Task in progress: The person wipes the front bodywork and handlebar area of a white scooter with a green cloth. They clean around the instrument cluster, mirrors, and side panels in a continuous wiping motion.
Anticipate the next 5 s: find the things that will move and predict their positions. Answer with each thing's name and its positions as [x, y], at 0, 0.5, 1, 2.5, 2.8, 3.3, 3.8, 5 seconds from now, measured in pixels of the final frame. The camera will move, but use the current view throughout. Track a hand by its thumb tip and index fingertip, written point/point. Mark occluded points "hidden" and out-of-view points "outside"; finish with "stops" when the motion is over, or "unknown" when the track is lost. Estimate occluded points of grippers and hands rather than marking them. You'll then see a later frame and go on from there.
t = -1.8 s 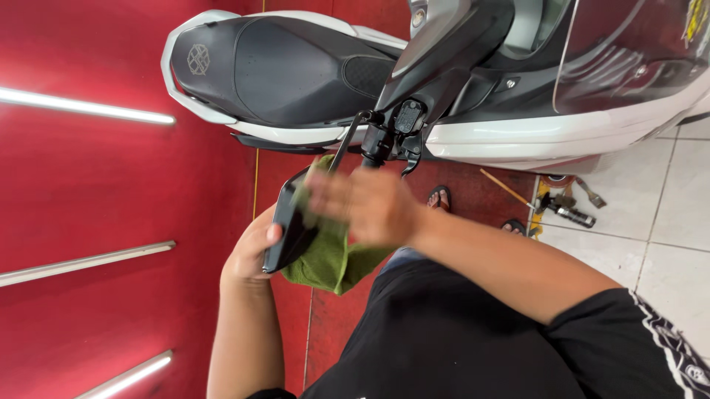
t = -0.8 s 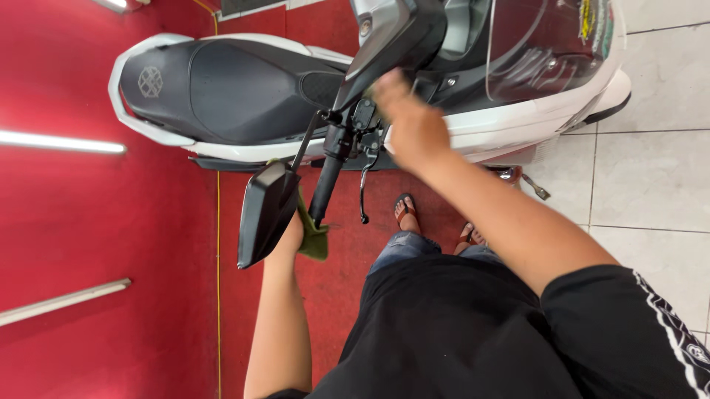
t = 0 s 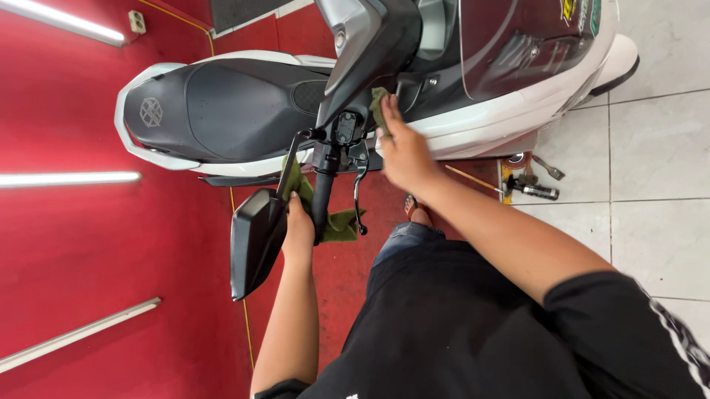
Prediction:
large green microfiber cloth: [324, 216] [318, 205] [315, 206] [313, 201] [313, 200] [312, 199] [312, 200] [308, 184]
small olive-green wiping pad: [379, 107] [367, 141] [396, 118] [410, 35] [411, 43] [394, 94] [367, 96] outside
left hand: [295, 195]/[296, 194] [303, 193]/[301, 183] [302, 193]/[300, 183] [300, 192]/[295, 182] [300, 191]/[294, 181] [300, 191]/[295, 181] [299, 192]/[294, 181] [298, 184]/[298, 175]
right hand: [388, 134]/[389, 98] [372, 154]/[366, 137] [395, 145]/[387, 122] [395, 63]/[411, 32] [396, 71]/[415, 43] [392, 93]/[383, 89] [377, 117]/[370, 96] [374, 5]/outside

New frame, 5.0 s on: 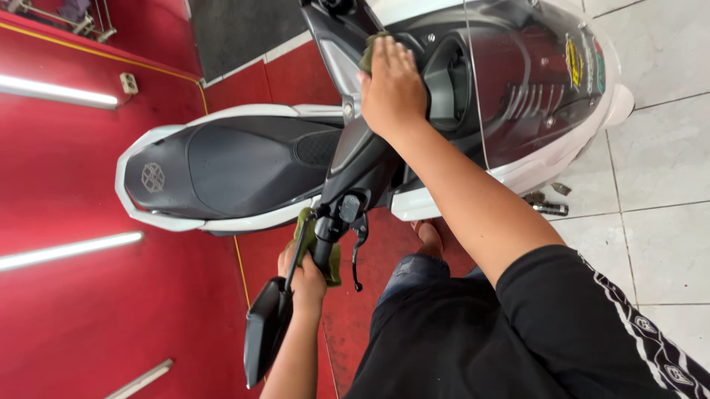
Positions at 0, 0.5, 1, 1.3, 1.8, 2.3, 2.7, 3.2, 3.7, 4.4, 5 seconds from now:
large green microfiber cloth: [315, 248] [325, 245] [329, 245] [350, 264] [363, 263] [359, 263] [358, 264] [356, 265] [348, 264] [321, 254] [352, 270]
small olive-green wiping pad: [374, 52] [350, 35] [366, 2] [412, 82] [426, 121] [424, 127] [424, 131] [422, 137] [410, 165] [394, 194] [382, 182]
left hand: [305, 251]/[303, 240] [311, 244]/[307, 233] [310, 245]/[309, 235] [330, 248]/[332, 239] [340, 244]/[360, 242] [337, 240]/[360, 242] [336, 241]/[359, 243] [335, 239]/[357, 240] [329, 246]/[337, 236] [326, 254]/[320, 238] [321, 245]/[321, 235]
right hand: [365, 77]/[386, 41] [361, 57]/[359, 24] [367, 19]/outside [395, 102]/[414, 73] [413, 119]/[406, 126] [412, 116]/[390, 121] [414, 114]/[384, 117] [414, 123]/[397, 120] [409, 163]/[399, 156] [399, 197]/[393, 192] [389, 204]/[379, 179]

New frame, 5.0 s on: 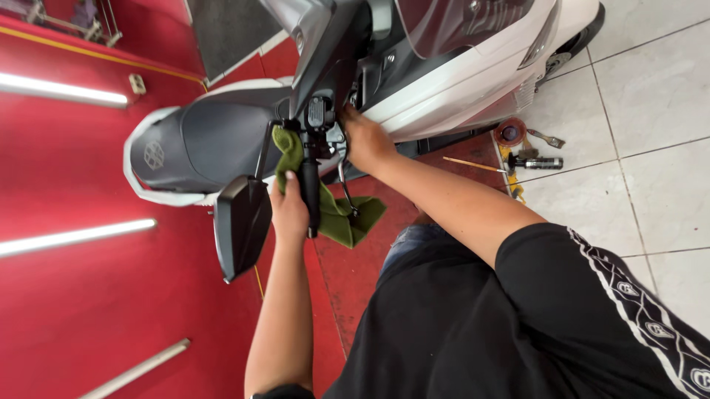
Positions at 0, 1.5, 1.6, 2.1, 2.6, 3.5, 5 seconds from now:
large green microfiber cloth: [324, 199] [298, 171] [296, 171] [271, 160] [281, 164] [290, 166] [289, 165]
left hand: [289, 173]/[293, 169] [299, 188]/[309, 185] [295, 189]/[302, 184] [281, 189]/[270, 176] [283, 185]/[289, 172] [289, 186]/[297, 174] [288, 186]/[296, 175]
right hand: [354, 133]/[341, 109] [380, 89]/[371, 68] [380, 89]/[370, 71] [375, 101]/[377, 96] [376, 118]/[382, 110] [360, 115]/[365, 94] [373, 79]/[380, 80]

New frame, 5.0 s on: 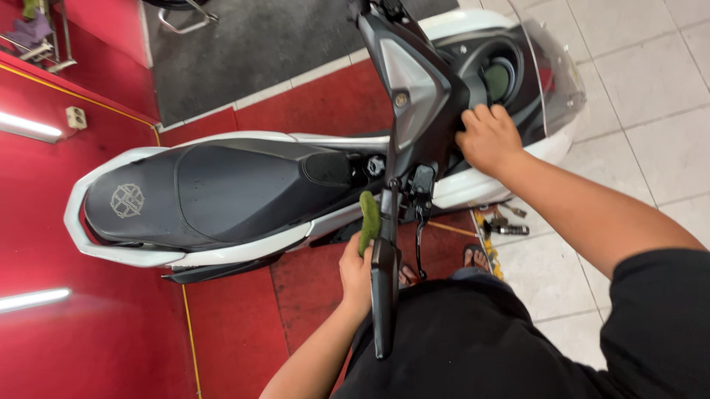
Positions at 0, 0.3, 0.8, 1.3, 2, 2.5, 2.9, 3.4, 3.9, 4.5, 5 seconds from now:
large green microfiber cloth: [368, 219] [366, 223] [366, 225] [378, 228] [383, 228] [385, 229] [383, 231] [383, 229] [376, 231] [351, 249] [367, 237]
small olive-green wiping pad: hidden hidden hidden [473, 144] [501, 118] [523, 75] [528, 70] [506, 37] [460, 48] hidden hidden
left hand: [371, 241]/[372, 230] [372, 244]/[372, 232] [373, 245]/[374, 234] [383, 247]/[388, 240] [386, 246]/[389, 235] [387, 246]/[392, 235] [389, 248]/[390, 234] [394, 252]/[389, 234] [385, 251]/[379, 239] [358, 254]/[351, 248] [375, 250]/[375, 238]
right hand: [462, 145]/[466, 146] [466, 154]/[465, 153] [454, 168]/[452, 166] [489, 164]/[475, 155] [510, 143]/[499, 110] [509, 109]/[536, 81] [514, 95]/[536, 69] [498, 68]/[491, 36] [478, 68]/[453, 67] [525, 62]/[522, 60] [505, 116]/[510, 93]

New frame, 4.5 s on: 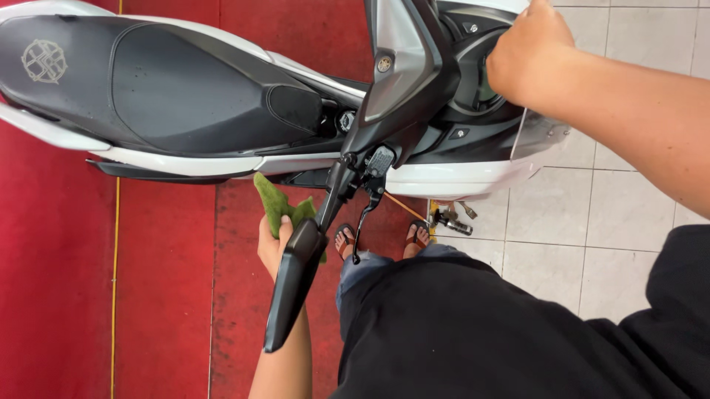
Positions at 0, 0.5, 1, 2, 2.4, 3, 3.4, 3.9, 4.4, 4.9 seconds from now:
large green microfiber cloth: [280, 207] [298, 201] [318, 202] [313, 201] [313, 199] [312, 200] [312, 206] stops
small olive-green wiping pad: hidden hidden [498, 130] [491, 134] [488, 136] [478, 135] [472, 134] [438, 128] [493, 137] [437, 167]
left hand: [284, 216]/[281, 206] [301, 217]/[306, 205] [316, 222]/[322, 206] [314, 225]/[320, 209] [314, 224]/[321, 209] [314, 221]/[322, 214] [316, 227]/[321, 219] [315, 225]/[321, 220] [314, 224]/[320, 221] [308, 220]/[317, 218]
right hand: [524, 74]/[524, 70] [483, 124]/[499, 102] [465, 140]/[500, 119] [480, 106]/[537, 102] [441, 140]/[490, 132] [461, 119]/[530, 111] [433, 156]/[466, 131] [420, 153]/[428, 144] [475, 160]/[502, 136] [437, 190]/[430, 164]

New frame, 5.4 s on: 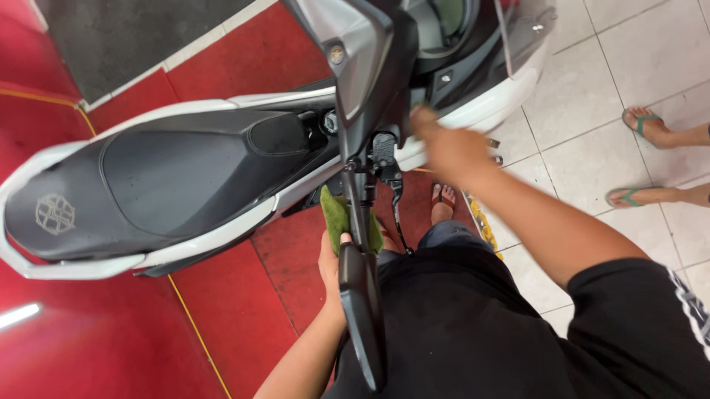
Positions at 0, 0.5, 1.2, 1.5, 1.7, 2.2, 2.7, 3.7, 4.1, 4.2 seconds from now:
large green microfiber cloth: [339, 222] [342, 221] [349, 228] [348, 228] [351, 232] [345, 235] [361, 242] [351, 237] stops
small olive-green wiping pad: [419, 115] [527, 82] [495, 75] [481, 71] [488, 52] [490, 72] hidden hidden hidden hidden
right hand: [432, 148]/[411, 128] [514, 99]/[518, 79] [460, 69]/[506, 36] [450, 91]/[494, 53] [458, 74]/[498, 43] [476, 88]/[511, 52] [474, 79]/[510, 66] [514, 75]/[535, 58] [514, 69]/[543, 61] [495, 79]/[530, 63]

